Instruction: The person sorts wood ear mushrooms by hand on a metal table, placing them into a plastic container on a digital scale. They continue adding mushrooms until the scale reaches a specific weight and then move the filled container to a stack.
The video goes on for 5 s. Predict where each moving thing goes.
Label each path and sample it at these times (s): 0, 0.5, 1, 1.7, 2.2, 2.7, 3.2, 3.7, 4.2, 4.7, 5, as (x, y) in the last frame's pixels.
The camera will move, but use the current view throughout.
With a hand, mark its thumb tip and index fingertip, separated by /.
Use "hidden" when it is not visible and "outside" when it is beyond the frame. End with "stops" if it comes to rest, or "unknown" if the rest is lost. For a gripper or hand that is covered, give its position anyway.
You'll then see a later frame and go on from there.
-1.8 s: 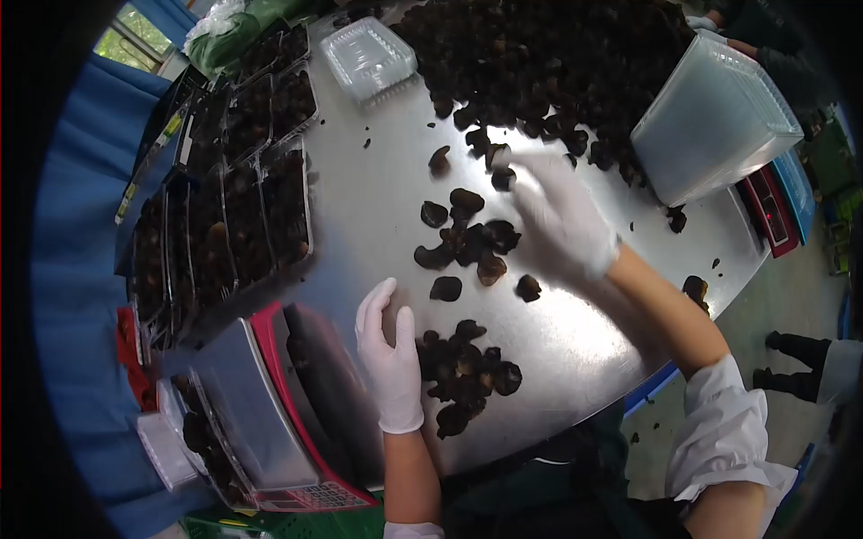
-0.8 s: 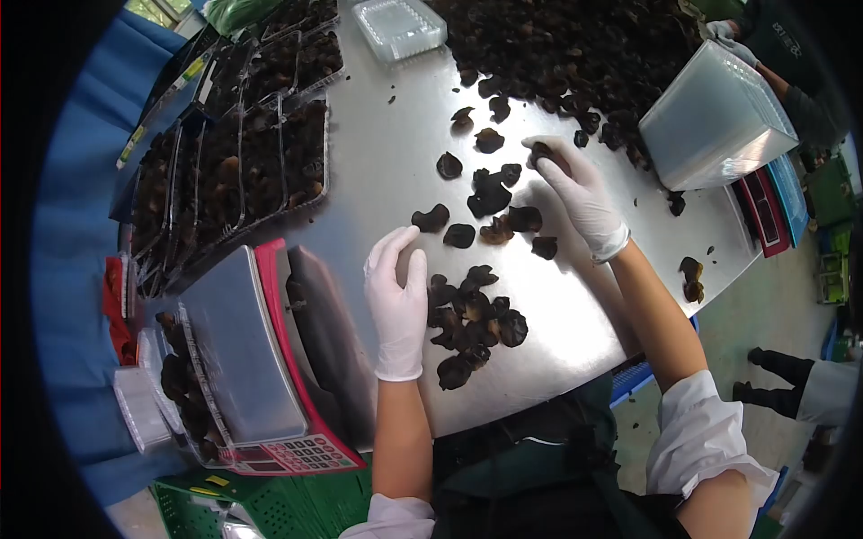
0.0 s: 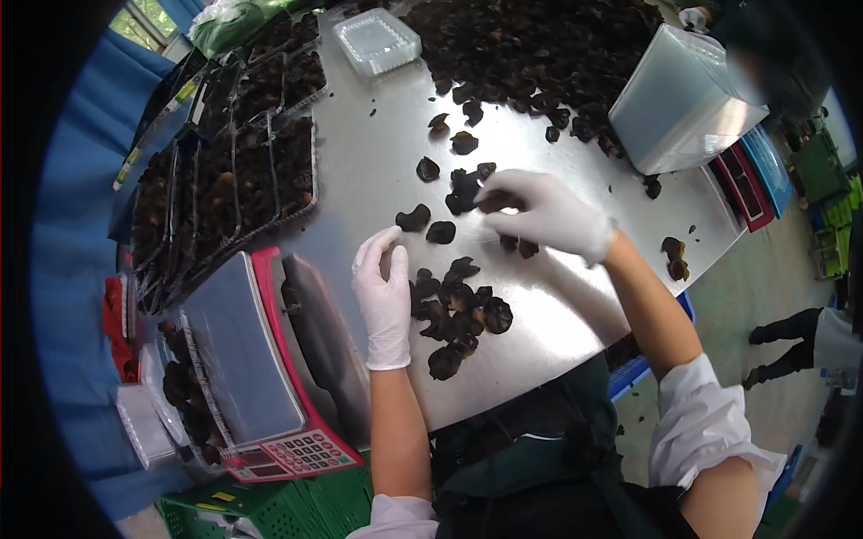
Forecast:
yellowish mushroom scrap: (674, 259) (674, 259) (674, 259) (692, 240) hidden hidden hidden hidden hidden hidden hidden
ragged brown wood ear mushroom: hidden hidden hidden hidden hidden hidden hidden hidden (500, 192) (515, 212) (544, 205)
left hand: (401, 251)/(398, 233) (407, 249)/(406, 232) (399, 250)/(397, 232) (400, 253)/(402, 236) (401, 256)/(400, 235) (404, 255)/(400, 234) (391, 252)/(379, 231) (388, 254)/(387, 235) stops
right hand: (491, 225)/(485, 217) (689, 290)/(701, 269) (617, 272)/(614, 250) (648, 190)/(665, 182) (731, 276)/(739, 260) (449, 117)/(440, 89) (494, 158)/(485, 109) (562, 118)/(551, 96) (534, 196)/(523, 162) (537, 221)/(515, 199) (563, 220)/(555, 192)

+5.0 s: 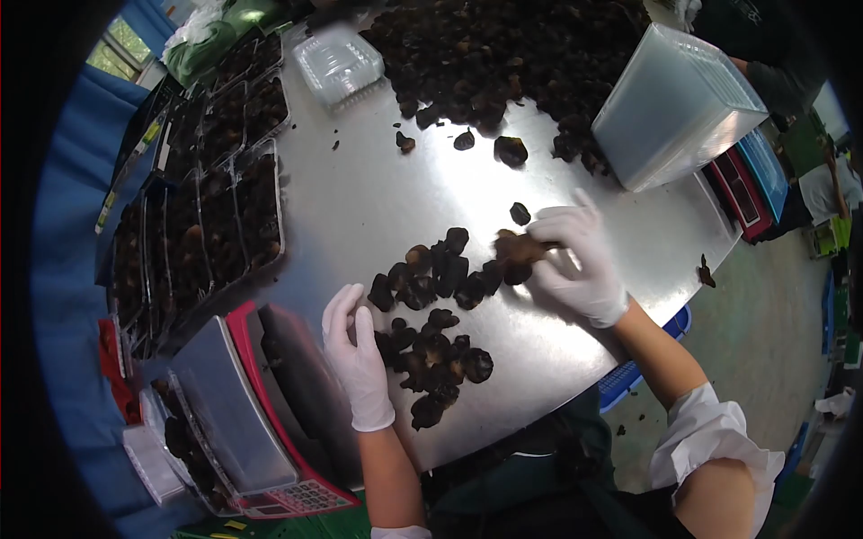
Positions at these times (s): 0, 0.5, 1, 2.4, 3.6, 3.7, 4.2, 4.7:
clear plastic tray of mushrooms: (191, 447) (191, 447) (191, 447) (185, 446) (216, 433) stops
large handful of wood ear mushrooms: (434, 362) (434, 362) (434, 362) (434, 362) (445, 365) (448, 366) (433, 390) (195, 448)
left hand: (363, 310)/(360, 288) (369, 309)/(367, 287) (366, 310)/(365, 292) (213, 469)/(187, 453) (457, 405)/(403, 353) (459, 398)/(408, 347) (437, 424)/(384, 376) (214, 482)/(176, 453)
right hand: (542, 264)/(531, 237) (693, 312)/(710, 277) (532, 225)/(525, 226) (534, 274)/(514, 258) (465, 395)/(425, 342) (458, 393)/(429, 349) (454, 417)/(402, 380) (207, 454)/(167, 447)

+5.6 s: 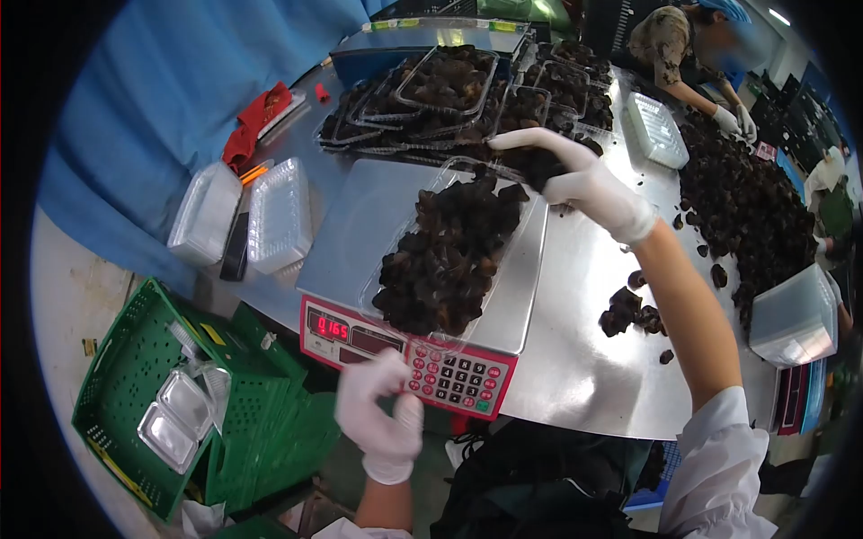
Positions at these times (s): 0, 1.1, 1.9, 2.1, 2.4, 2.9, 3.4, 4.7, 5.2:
small dark wood ear mushroom: hidden hidden hidden (495, 225) (580, 217) hidden hidden hidden hidden
left hand: (416, 391)/(402, 359) (604, 418)/(605, 405) (603, 418)/(605, 405) (604, 418)/(606, 405) (602, 419)/(604, 406) (600, 420)/(602, 408) (362, 274)/(367, 248) (486, 337)/(497, 304) (608, 392)/(618, 380)
right hand: (560, 205)/(504, 159) (498, 240)/(435, 196) (509, 229)/(490, 213) (492, 237)/(480, 216) (587, 224)/(586, 210) (641, 306)/(641, 296) (577, 315)/(565, 308) (669, 314)/(663, 309) (712, 449)/(716, 439)

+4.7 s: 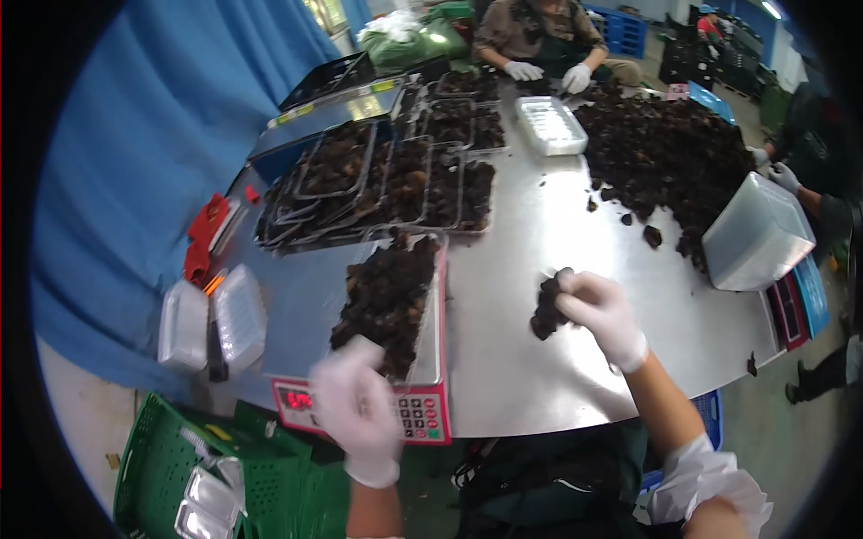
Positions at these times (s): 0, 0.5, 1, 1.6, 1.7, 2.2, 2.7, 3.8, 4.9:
clear plastic tray of mushrooms: (387, 299) (387, 299) (387, 299) (387, 299) (387, 299) (387, 299) (406, 305) (254, 249) (329, 151)
left hand: (375, 375)/(369, 348) (554, 389)/(561, 376) (553, 393)/(555, 381) (554, 395)/(559, 381) (555, 397)/(560, 383) (503, 442)/(508, 425) (344, 340)/(346, 329) (225, 272)/(238, 260) (280, 164)/(287, 158)
right hand: (556, 305)/(553, 302) (706, 402)/(708, 390) (542, 324)/(527, 316) (508, 269)/(477, 268) (504, 272)/(475, 267) (485, 334)/(475, 322) (436, 295)/(443, 310) (560, 270)/(544, 280) (696, 362)/(680, 368)

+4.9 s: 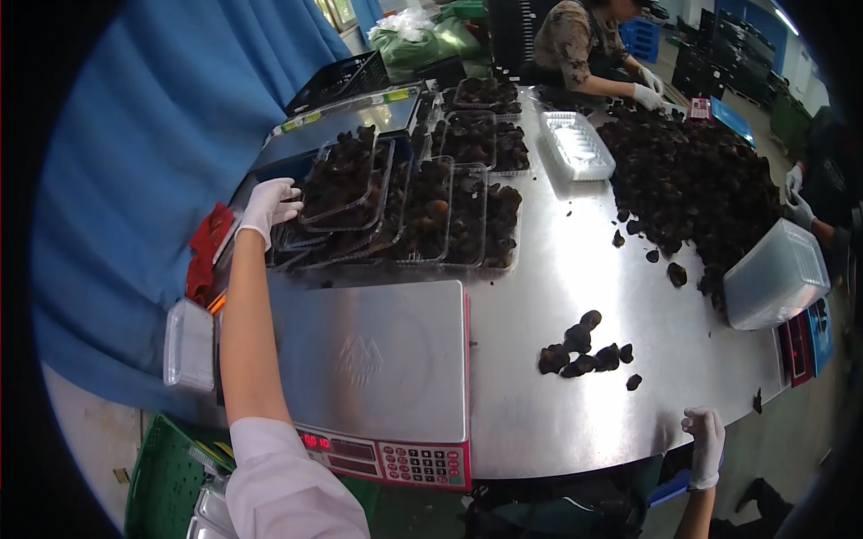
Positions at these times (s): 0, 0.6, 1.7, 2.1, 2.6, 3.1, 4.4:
clear ribbed plastic tray: hidden (249, 336) (327, 356) stops
small handful of wood ear mushrooms: (581, 350) (581, 350) (571, 352) (592, 348) (586, 336) (327, 377) (349, 364)
left hand: (286, 188)/(293, 179) (265, 324)/(259, 338) (423, 404)/(404, 378) (578, 391)/(550, 321) (585, 357)/(581, 322) (332, 405)/(308, 367) (613, 351)/(619, 337)
right hand: (708, 412)/(693, 416) (715, 424)/(703, 421) (580, 354)/(587, 317) (619, 390)/(637, 315) (589, 356)/(586, 323) (348, 383)/(311, 358) (694, 219)/(714, 205)

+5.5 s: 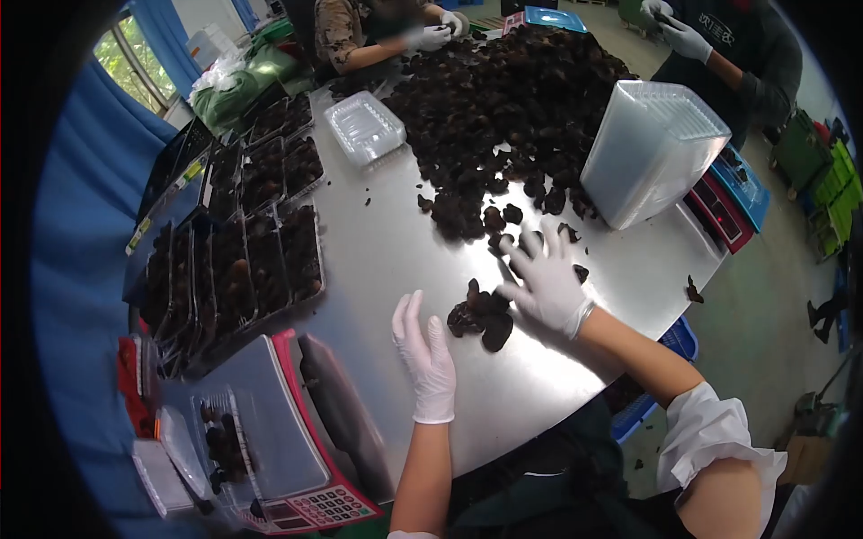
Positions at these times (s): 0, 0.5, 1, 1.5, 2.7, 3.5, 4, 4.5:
large brown wood ear mushroom: hidden (443, 217) (470, 312) (466, 317) (430, 360) (438, 350) stops
left hand: (434, 318)/(417, 296) (391, 320)/(397, 297) (395, 316)/(393, 297) (392, 320)/(391, 301) (417, 363)/(404, 328) (416, 346)/(400, 322) (446, 348)/(425, 319) (431, 348)/(419, 329)
right hand: (504, 281)/(511, 235) (441, 237)/(440, 202) (538, 300)/(528, 275) (483, 319)/(454, 303) (581, 342)/(581, 320) (562, 330)/(545, 309) (693, 332)/(699, 304) (508, 246)/(517, 206)

